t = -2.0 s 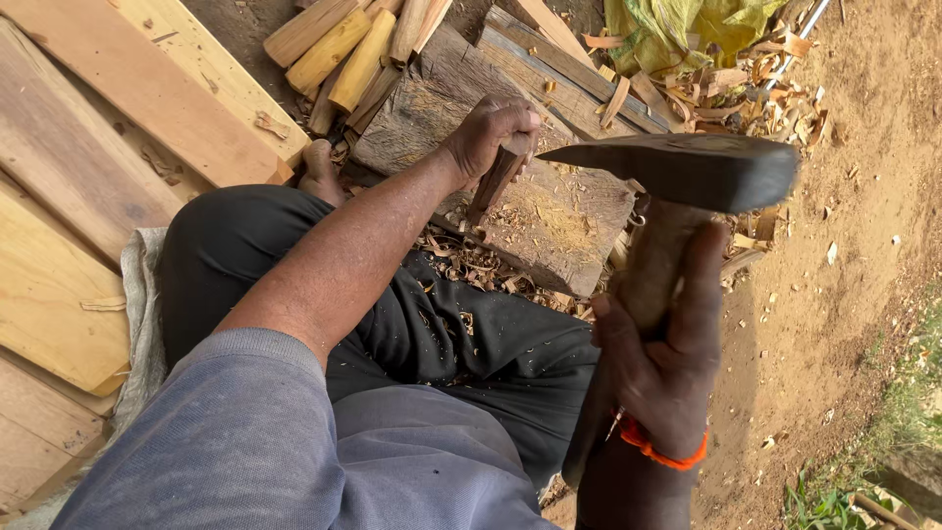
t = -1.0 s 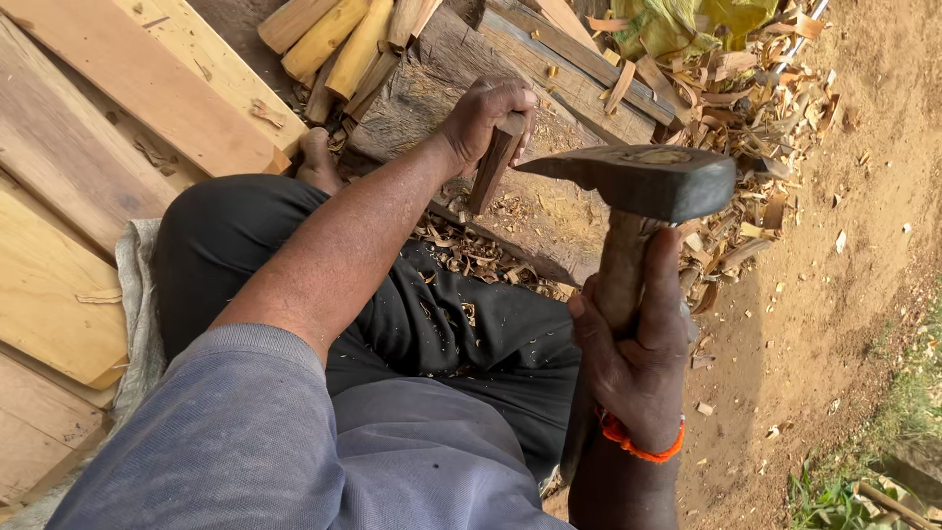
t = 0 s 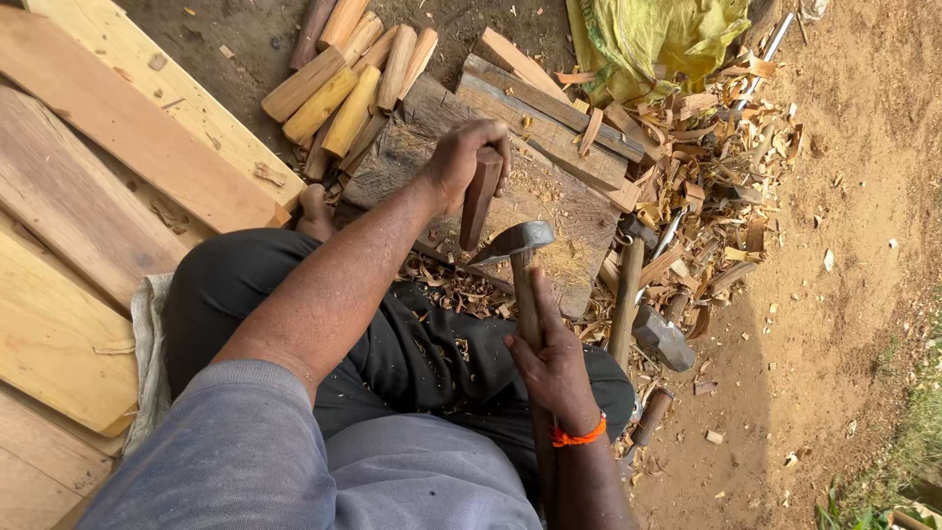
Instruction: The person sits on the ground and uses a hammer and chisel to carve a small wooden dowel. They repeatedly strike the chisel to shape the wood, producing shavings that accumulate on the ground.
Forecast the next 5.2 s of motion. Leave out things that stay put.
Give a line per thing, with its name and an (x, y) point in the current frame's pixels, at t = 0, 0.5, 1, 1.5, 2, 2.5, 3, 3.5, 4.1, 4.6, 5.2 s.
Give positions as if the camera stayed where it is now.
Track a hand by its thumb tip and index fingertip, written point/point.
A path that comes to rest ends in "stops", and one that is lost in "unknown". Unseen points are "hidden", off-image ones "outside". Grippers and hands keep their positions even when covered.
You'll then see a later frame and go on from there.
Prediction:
adze-like hammer with wooden handle: (527, 302) (531, 275) (521, 279) (506, 289) (518, 295) (619, 274) (677, 261) (712, 267) (682, 272) (639, 267) (542, 275)
left hand: (501, 130)/(502, 158) (520, 159)/(511, 168) (513, 156)/(505, 165) (511, 153)/(500, 162) (508, 143)/(503, 159) (512, 140)/(499, 170) (520, 150)/(504, 175) (522, 160)/(506, 181) (521, 156)/(504, 178) (520, 161)/(504, 180) (519, 152)/(503, 173)
right hand: (509, 336)/(542, 265) (517, 315)/(553, 235) (516, 313)/(551, 235) (501, 319)/(526, 243) (506, 326)/(535, 259) (570, 329)/(639, 255) (604, 318)/(716, 236) (620, 331)/(739, 260) (592, 319)/(696, 246) (573, 317)/(661, 246) (533, 313)/(592, 233)

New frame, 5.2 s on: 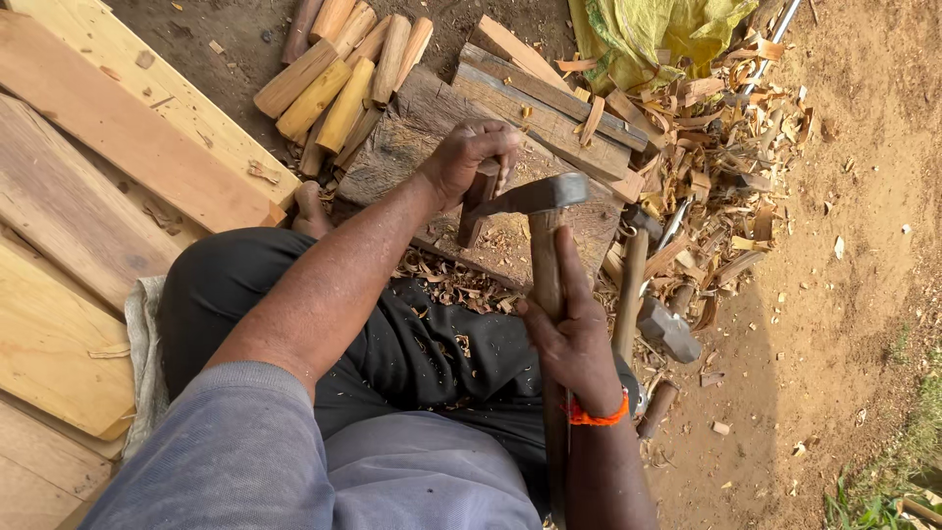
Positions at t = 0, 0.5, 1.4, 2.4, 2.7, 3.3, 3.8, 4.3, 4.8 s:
adze-like hammer with wooden handle: (546, 265) (536, 281) (543, 275) (527, 260) (533, 252) (502, 275) (518, 275) (640, 245) (683, 245)
left hand: (520, 142)/(506, 164) (515, 152)/(509, 163) (507, 151)/(506, 175) (491, 142)/(488, 159) (494, 143)/(487, 160) (487, 136)/(487, 154) (493, 129)/(490, 155) (494, 148)/(478, 161) (496, 156)/(484, 168)
right hand: (538, 303)/(596, 220) (521, 317)/(551, 244) (522, 315)/(564, 246) (509, 307)/(541, 231) (522, 297)/(565, 219) (491, 301)/(519, 224) (499, 305)/(531, 232) (578, 300)/(668, 223) (588, 302)/(687, 228)

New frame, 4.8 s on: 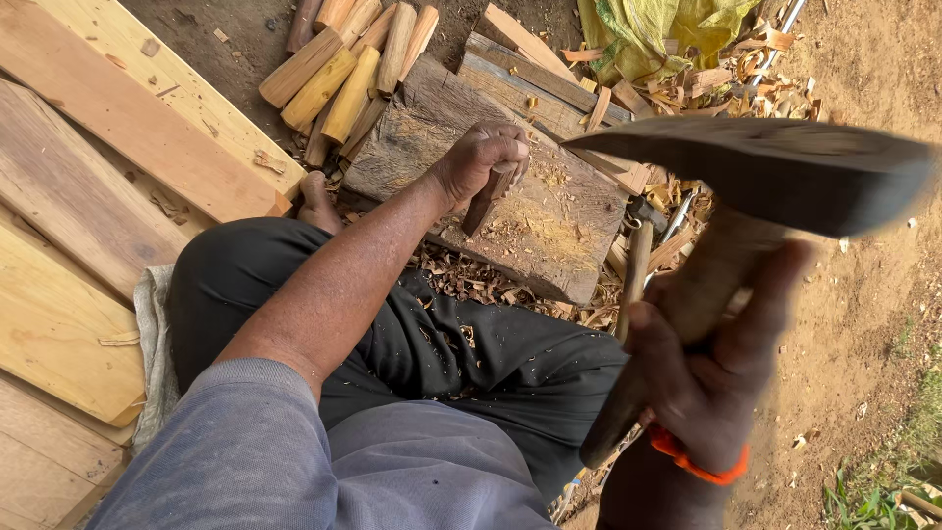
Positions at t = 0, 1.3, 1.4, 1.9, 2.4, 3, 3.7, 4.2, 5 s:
adze-like hammer with wooden handle: (724, 258) (559, 250) (577, 258) (516, 255) (504, 318) (493, 341) (599, 268) (597, 240) (506, 264)
dark brown wooden dowel: (487, 199) (478, 192) (481, 205) (482, 192) (453, 224) (437, 231) (476, 175) (466, 168) (469, 176)
left hand: (519, 155)/(506, 167) (497, 141)/(500, 155) (497, 143)/(499, 157) (496, 150)/(493, 166) (508, 171)/(495, 190) (488, 166)/(474, 182) (506, 113)/(498, 136) (494, 112)/(484, 127) (497, 109)/(487, 121)
right hand: (619, 312)/(730, 241) (550, 316)/(576, 238) (562, 323)/(605, 253) (518, 327)/(533, 259) (570, 312)/(640, 260) outside (554, 333)/(610, 259) (558, 312)/(614, 233) (501, 298)/(524, 223)

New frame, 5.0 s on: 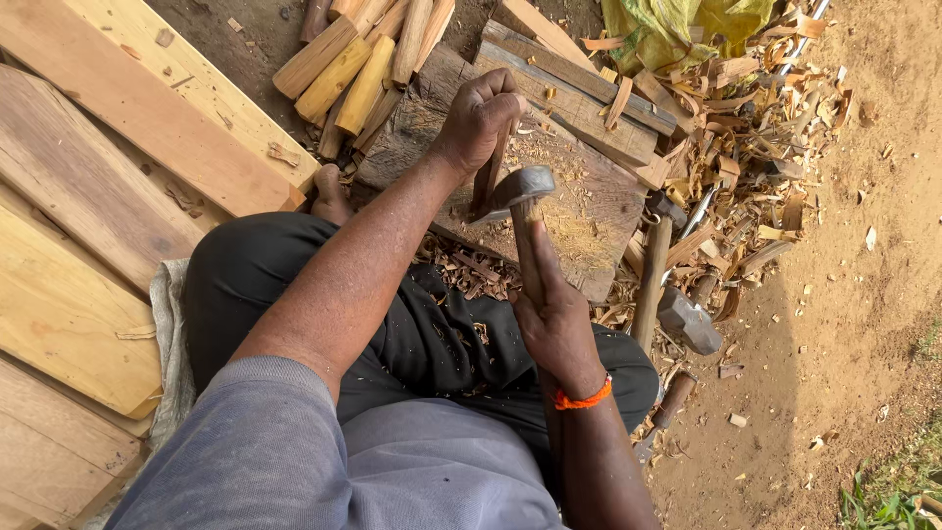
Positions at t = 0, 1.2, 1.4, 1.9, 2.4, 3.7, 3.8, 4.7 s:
adze-like hammer with wooden handle: (528, 258) (582, 297) (578, 287) (576, 274) (581, 269) (579, 277) (580, 270) (627, 231)
dark brown wooden dowel: (490, 165) (494, 160) (494, 150) (611, 74) (559, 142) (512, 162) (512, 160) (502, 166)
left hand: (521, 95)/(511, 108) (496, 60)/(520, 114) (527, 69)/(522, 103) (573, 122)/(573, 79) (561, 175)/(584, 134) (536, 101)/(541, 119) (541, 112)/(535, 121) (535, 117)/(527, 133)
right hand: (522, 292)/(548, 216) (555, 323)/(601, 263) (553, 320)/(600, 258) (551, 310)/(595, 249) (556, 309)/(600, 249) (554, 311)/(601, 247) (554, 306)/(598, 238) (582, 283)/(639, 210)

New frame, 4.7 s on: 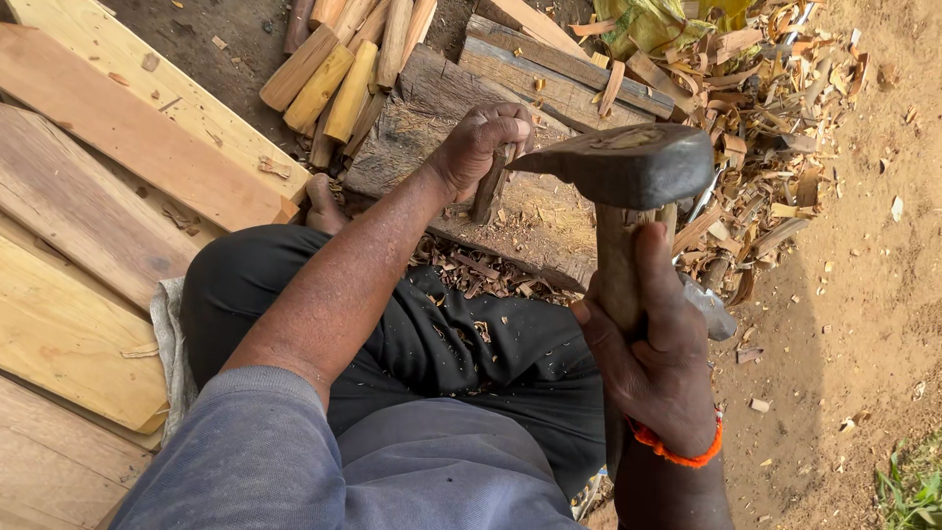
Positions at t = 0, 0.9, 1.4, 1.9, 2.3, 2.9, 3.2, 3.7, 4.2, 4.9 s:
adze-like hammer with wooden handle: (621, 250) (609, 239) (598, 241) (596, 244) (556, 246) (607, 240) (548, 253) (560, 267) (579, 264) (557, 261)
right hand: (577, 306)/(632, 228) (569, 303)/(630, 221) (565, 304)/(618, 223) (563, 299)/(612, 218) (545, 298)/(581, 215) (571, 298)/(628, 215) (533, 294)/(564, 208) (541, 307)/(580, 228) (549, 314)/(591, 236) (540, 300)/(576, 220)

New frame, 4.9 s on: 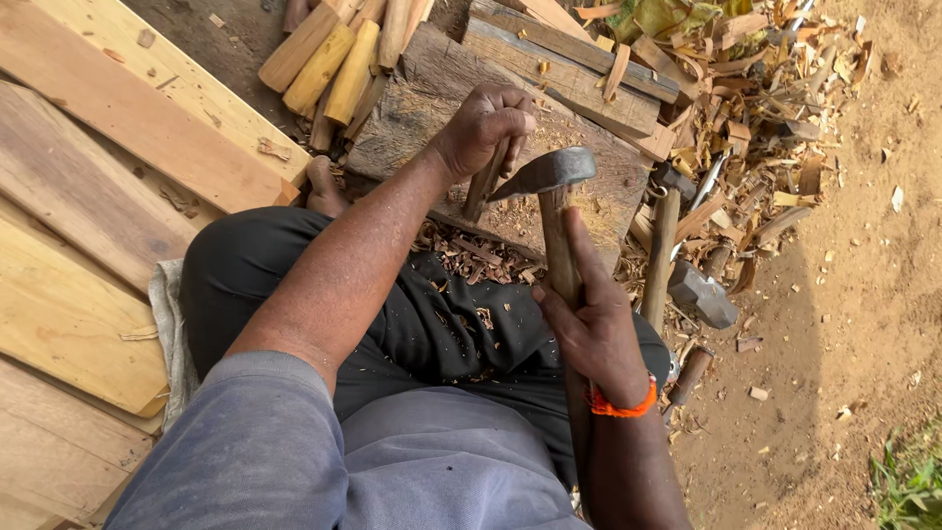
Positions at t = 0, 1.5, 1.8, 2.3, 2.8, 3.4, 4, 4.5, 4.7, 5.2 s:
adze-like hammer with wooden handle: (558, 250) (583, 256) (535, 255) (544, 256) (550, 260) (531, 262) (579, 255) (567, 279) (585, 286) (609, 264)
dark brown wooden dowel: (486, 180) (488, 180) (489, 185) (486, 190) (490, 186) (487, 181) (494, 170) (484, 184) (504, 170) (540, 177)
left hand: (532, 121)/(517, 138) (532, 110)/(512, 121) (536, 119)/(516, 131) (542, 134)/(519, 140) (537, 132)/(514, 142) (535, 110)/(515, 125) (532, 106)/(519, 126) (540, 107)/(514, 119) (560, 120)/(527, 117) (522, 209)/(521, 172)
right hand: (540, 290)/(579, 209) (558, 309)/(603, 234) (527, 295)/(553, 215) (532, 292)/(564, 213) (530, 288)/(561, 209) (526, 298)/(546, 220) (554, 310)/(592, 232) (550, 317)/(582, 249) (562, 310)/(606, 241) (590, 292)/(642, 227)

